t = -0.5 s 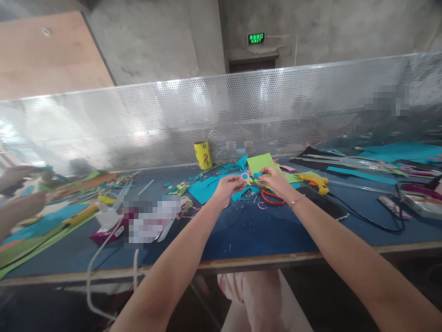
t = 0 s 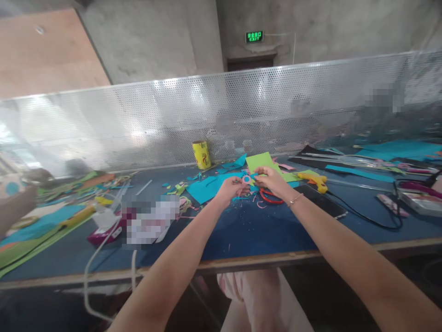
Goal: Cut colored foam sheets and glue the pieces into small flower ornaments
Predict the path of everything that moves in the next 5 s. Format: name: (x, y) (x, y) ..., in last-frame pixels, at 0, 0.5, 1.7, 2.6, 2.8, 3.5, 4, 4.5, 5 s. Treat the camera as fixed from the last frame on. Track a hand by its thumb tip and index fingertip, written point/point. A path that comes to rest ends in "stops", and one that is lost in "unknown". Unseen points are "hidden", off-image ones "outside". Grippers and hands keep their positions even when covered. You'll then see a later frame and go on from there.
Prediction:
right hand: (255, 178)/(254, 173) (253, 179)/(251, 175) (252, 181)/(250, 178) stops

